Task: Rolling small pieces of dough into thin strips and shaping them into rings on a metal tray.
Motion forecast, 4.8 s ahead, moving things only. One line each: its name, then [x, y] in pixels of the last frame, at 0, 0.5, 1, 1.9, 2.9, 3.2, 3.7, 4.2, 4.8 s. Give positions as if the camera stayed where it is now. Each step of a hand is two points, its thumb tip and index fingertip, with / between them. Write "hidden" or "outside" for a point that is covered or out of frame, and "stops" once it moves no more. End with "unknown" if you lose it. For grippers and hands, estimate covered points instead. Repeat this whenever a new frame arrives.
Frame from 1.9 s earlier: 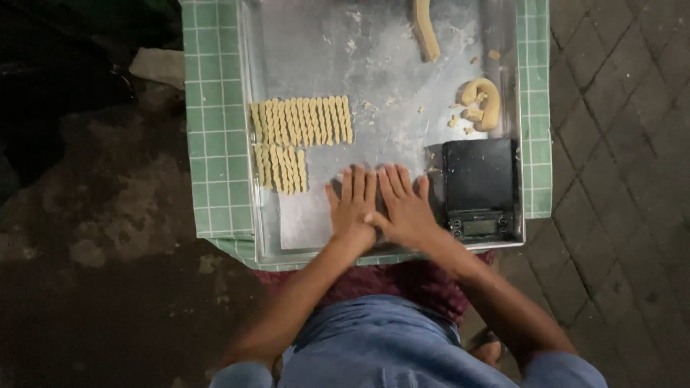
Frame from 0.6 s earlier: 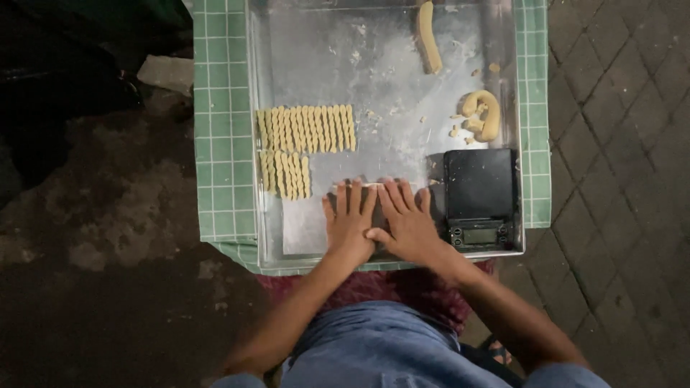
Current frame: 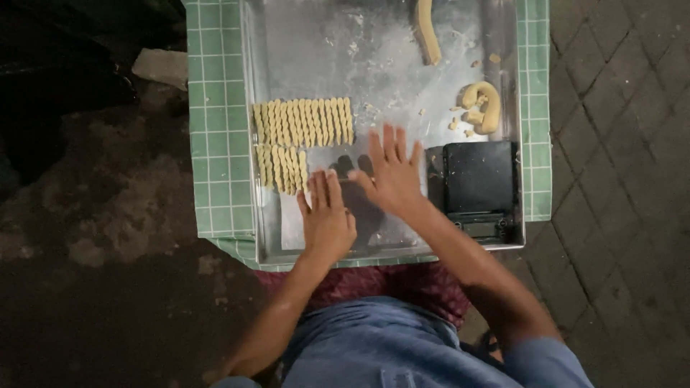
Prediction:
thin dough strip: [349, 179] [343, 177] [367, 183] [372, 167] [374, 181] [373, 181] [375, 181] stops
left hand: [348, 213]/[333, 173] [327, 212]/[304, 171] [328, 211]/[302, 170] [363, 210]/[360, 166] [364, 202]/[361, 199] [367, 201]/[362, 199] [364, 195]/[360, 191] [371, 194]/[368, 195] [379, 190]/[375, 195]
right hand: [351, 174]/[373, 130] [344, 155]/[362, 113] [340, 178]/[330, 151] [363, 210]/[380, 163] [386, 203]/[382, 194] [381, 205]/[377, 195] [395, 200]/[391, 193] [394, 193]/[391, 191] [396, 193]/[391, 186]

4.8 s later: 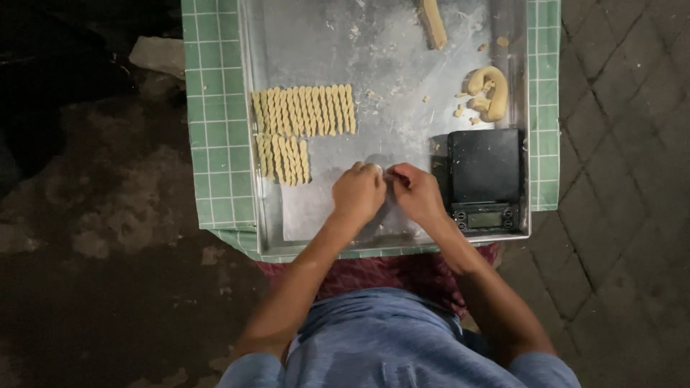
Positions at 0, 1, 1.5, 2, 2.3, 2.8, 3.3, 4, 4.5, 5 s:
left hand: [378, 179]/[374, 184] [365, 182]/[362, 165] [359, 184]/[362, 176] [370, 182]/[374, 178] [367, 185]/[369, 176] [366, 188]/[367, 182] [366, 187]/[369, 183] [369, 185]/[365, 186] [362, 188]/[358, 185] [364, 187]/[362, 189]
right hand: [396, 182]/[390, 174] [378, 171]/[382, 164] [379, 199]/[381, 184] [383, 185]/[381, 180] [380, 189]/[372, 182] [382, 201]/[380, 186] [382, 194]/[378, 183] [382, 204]/[379, 185] [381, 196]/[379, 184] [382, 197]/[383, 186]

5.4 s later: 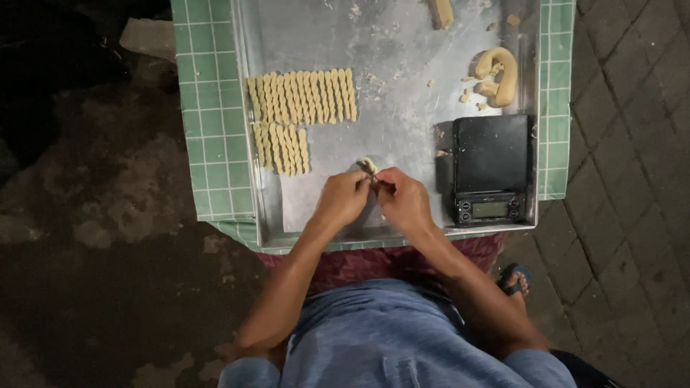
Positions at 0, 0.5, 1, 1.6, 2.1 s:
left hand: [366, 184]/[367, 180] [371, 186]/[367, 186] [366, 183]/[360, 191] [371, 189]/[372, 189] [354, 171]/[361, 163]

